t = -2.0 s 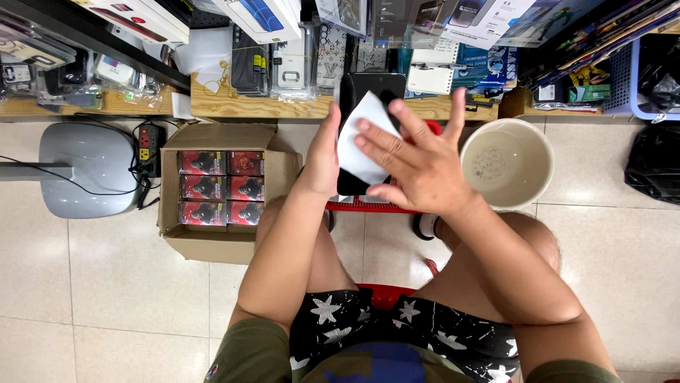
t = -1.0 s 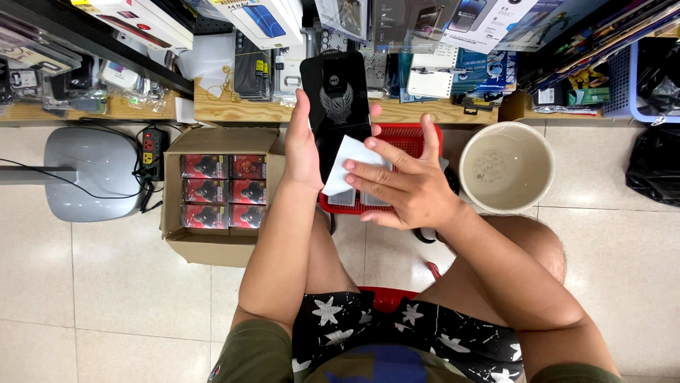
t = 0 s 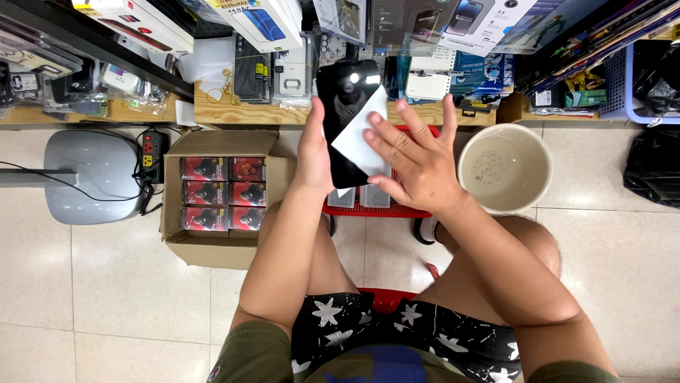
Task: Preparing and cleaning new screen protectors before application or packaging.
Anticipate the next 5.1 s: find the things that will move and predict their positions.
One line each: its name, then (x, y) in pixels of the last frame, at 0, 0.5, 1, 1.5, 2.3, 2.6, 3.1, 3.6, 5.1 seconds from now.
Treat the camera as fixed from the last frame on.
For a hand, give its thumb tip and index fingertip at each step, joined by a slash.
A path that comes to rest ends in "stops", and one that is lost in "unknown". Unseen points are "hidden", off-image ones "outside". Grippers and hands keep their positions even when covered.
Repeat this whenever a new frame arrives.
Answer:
black screen protector with eagle logo: (352, 123) (384, 157) (381, 147) (362, 128) (381, 148) (384, 157) (370, 134) (332, 110) (384, 153)
white cleaning cloth: (364, 136) (399, 107) (390, 115) (369, 125) (395, 111) (390, 119) (361, 147) (340, 176) (397, 117)
left hand: (325, 100)/(366, 86) (372, 115)/(401, 106) (357, 118)/(397, 105) (325, 110)/(373, 95) (363, 115)/(399, 106) (361, 116)/(403, 111) (329, 105)/(392, 105) (291, 90)/(361, 88) (373, 121)/(408, 109)
right hand: (367, 182)/(362, 134) (386, 169)/(394, 102) (386, 164)/(396, 101) (363, 179)/(370, 120) (382, 161)/(398, 99) (374, 173)/(381, 112) (351, 210)/(342, 154) (348, 229)/(332, 188) (386, 173)/(393, 106)

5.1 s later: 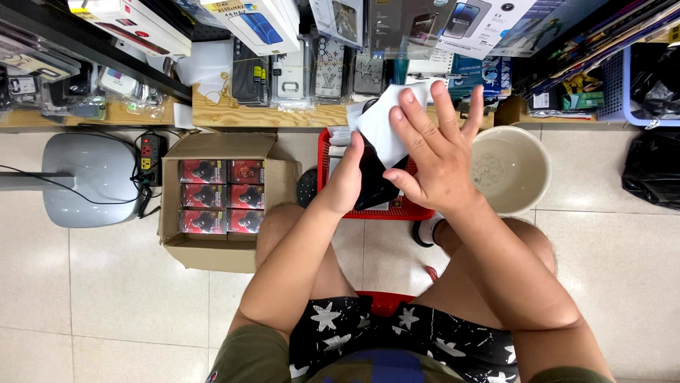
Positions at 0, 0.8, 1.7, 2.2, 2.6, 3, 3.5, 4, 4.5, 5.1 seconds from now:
black screen protector with eagle logo: (380, 157) (377, 151) (379, 153) (336, 122) (306, 112) (317, 113) (341, 120) (376, 163) (379, 150) (357, 134)
white cleaning cloth: (393, 121) (398, 121) (390, 119) (358, 145) (343, 156) (342, 163) (345, 177) (382, 134) (375, 140) (354, 172)
white protector sleeve with grey logo: (355, 113) (343, 121) (345, 115) (288, 97) (256, 93) (271, 94) hidden hidden hidden hidden
left hand: (368, 126)/(405, 112) (354, 138)/(398, 116) (350, 126)/(389, 115) (310, 110)/(344, 90) (264, 95)/(319, 83) (278, 100)/(334, 89) (298, 105)/(371, 102) (344, 126)/(393, 113) (338, 117)/(388, 114) (325, 104)/(391, 114)
right hand: (382, 177)/(389, 110) (388, 178)/(394, 112) (384, 167)/(396, 102) (357, 188)/(357, 135) (349, 202)/(348, 155) (341, 215)/(333, 171) (346, 227)/(332, 187) (370, 193)/(365, 135) (363, 197)/(358, 139) (353, 231)/(337, 184)

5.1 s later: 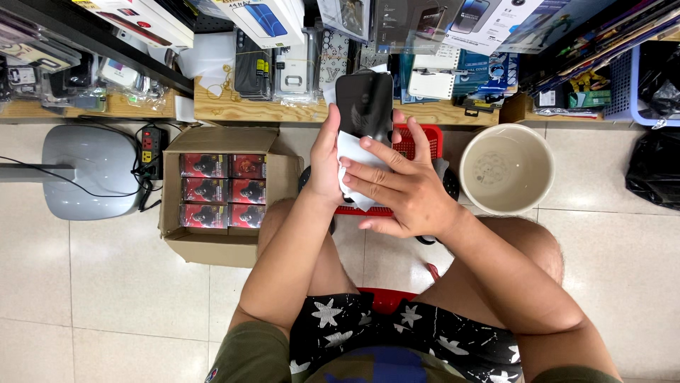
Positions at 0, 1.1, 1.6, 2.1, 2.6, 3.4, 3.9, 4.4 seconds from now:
black screen protector with eagle logo: (364, 130) (340, 113) (348, 120) (367, 126) (385, 164) (378, 142) (319, 104) (373, 131)
white cleaning cloth: (360, 168) (353, 171) (366, 150) (366, 153) (388, 126) (388, 116) (351, 149) (383, 121)
white protector sleeve with grey logo: hidden hidden hidden hidden hidden (347, 106) (273, 79) (338, 99)
left hand: (332, 99)/(399, 110) (301, 91)/(365, 83) (308, 95)/(375, 89) (321, 95)/(395, 99) (354, 115)/(393, 118) (353, 119)/(389, 106) (275, 90)/(335, 69) (337, 101)/(374, 96)
right hand: (359, 228)/(343, 180) (358, 221)/(347, 186) (374, 194)/(365, 156) (358, 205)/(346, 161) (372, 190)/(373, 127) (383, 168)/(394, 105) (346, 202)/(347, 156) (375, 165)/(388, 109)

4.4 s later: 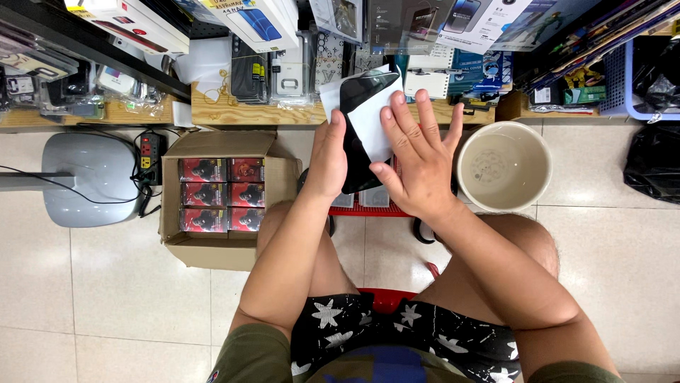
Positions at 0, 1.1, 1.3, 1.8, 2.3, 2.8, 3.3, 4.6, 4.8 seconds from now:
black screen protector with eagle logo: (367, 132) (353, 128) (377, 138) (320, 111) (319, 112) (338, 122) (328, 121) (360, 144) (357, 142)
white cleaning cloth: (376, 122) (366, 132) (392, 112) (354, 147) (352, 149) (346, 165) (347, 163) (395, 164) (395, 164)
white protector sleeve with grey logo: (331, 101) (312, 94) (341, 107) (303, 100) (272, 95) (297, 104) (285, 105) (375, 75) (369, 73)
left hand: (330, 104)/(367, 98) (323, 97)/(351, 100) (347, 102)/(378, 113) (283, 96)/(312, 82) (282, 99)/(325, 80) (305, 104)/(350, 94) (293, 106)/(333, 94) (325, 107)/(387, 106) (323, 106)/(384, 106)
right hand: (370, 166)/(381, 110) (379, 174)/(376, 123) (402, 154)/(402, 99) (366, 180)/(361, 137) (365, 164)/(362, 145) (354, 173)/(343, 171) (353, 172)/(346, 172) (388, 132)/(394, 129) (386, 139)/(391, 132)

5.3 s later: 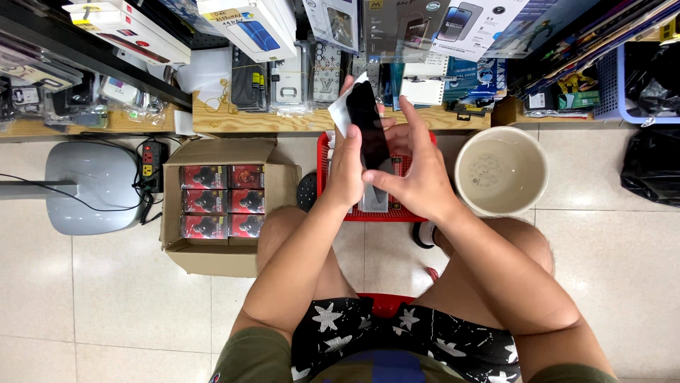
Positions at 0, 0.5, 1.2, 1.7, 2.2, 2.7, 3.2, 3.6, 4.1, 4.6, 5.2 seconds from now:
black screen protector with eagle logo: (368, 130) (365, 126) (392, 124) (414, 113) (435, 142) (434, 187) (425, 170) (449, 153) (460, 158) (418, 148) (416, 119)
white protector sleeve with grey logo: (342, 112) (340, 121) (346, 136) (352, 130) (354, 127) (359, 130) (356, 129) (357, 131) (355, 130) (353, 132) (333, 147)
left hand: (354, 125)/(351, 83) (360, 129)/(355, 90) (339, 142)/(348, 103) (343, 115)/(356, 93) (338, 118)/(362, 106) (342, 116)/(372, 108) (337, 115)/(360, 107) (334, 116)/(358, 111) (331, 116)/(355, 109) (316, 120)/(343, 104) (298, 138)/(338, 111)
right hand: (363, 174)/(405, 102) (359, 185)/(396, 100) (383, 155)/(446, 111) (427, 174)/(446, 85) (488, 189)/(402, 145) (475, 209)/(386, 172) (475, 212)/(378, 181) (492, 187)/(393, 150) (506, 200)/(409, 123) (446, 196)/(394, 134) (443, 152)/(415, 97)

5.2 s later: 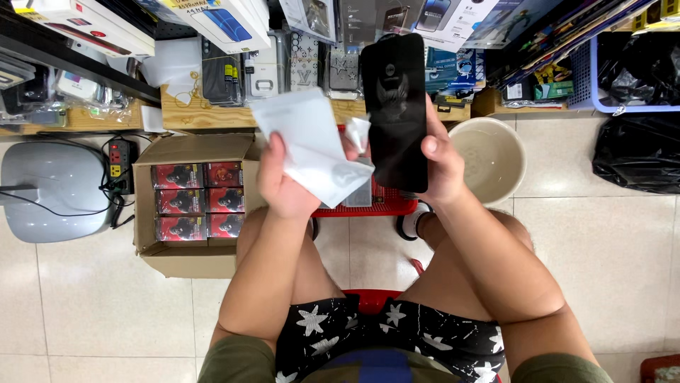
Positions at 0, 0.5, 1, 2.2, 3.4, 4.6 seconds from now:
black screen protector with eagle logo: (396, 114) (364, 125) (404, 128) (416, 146) (362, 131) (379, 136)
white cleaning cloth: (357, 133) (356, 116) hidden hidden hidden hidden
white protector sleeve with grey logo: (309, 146) (326, 139) (292, 117) (339, 134) (335, 144) (333, 145)
left hand: (271, 136)/(314, 107) (284, 119)/(318, 98) (242, 102)/(267, 86) (321, 108)/(345, 116) (319, 111)/(340, 100) (314, 110)/(323, 130)
right hand: (424, 148)/(395, 90) (385, 177)/(371, 98) (460, 165)/(384, 124) (460, 198)/(378, 156) (361, 174)/(416, 85) (383, 163)/(422, 75)

